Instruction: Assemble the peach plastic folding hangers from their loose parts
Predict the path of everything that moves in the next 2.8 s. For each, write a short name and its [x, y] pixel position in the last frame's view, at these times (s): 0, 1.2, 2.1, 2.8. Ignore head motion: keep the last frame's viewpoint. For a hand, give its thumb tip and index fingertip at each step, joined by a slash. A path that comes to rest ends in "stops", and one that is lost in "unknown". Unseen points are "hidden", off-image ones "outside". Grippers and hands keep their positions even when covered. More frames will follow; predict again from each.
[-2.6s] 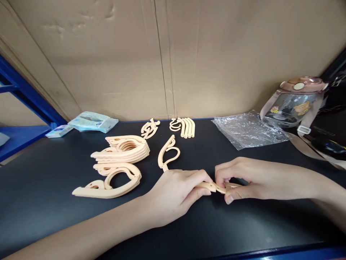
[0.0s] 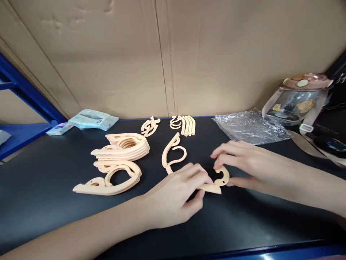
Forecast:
peach plastic folding hanger body: [171, 164] [210, 175] [205, 173] [205, 173]
small peach plastic hook piece: [224, 176] [186, 172] [188, 175] [185, 179]
left hand: [202, 191]/[213, 191] [177, 177]/[202, 152] [202, 188]/[202, 157] [199, 193]/[201, 164]
right hand: [225, 183]/[220, 176] [220, 153]/[211, 152] [204, 191]/[196, 182] [203, 184]/[195, 176]

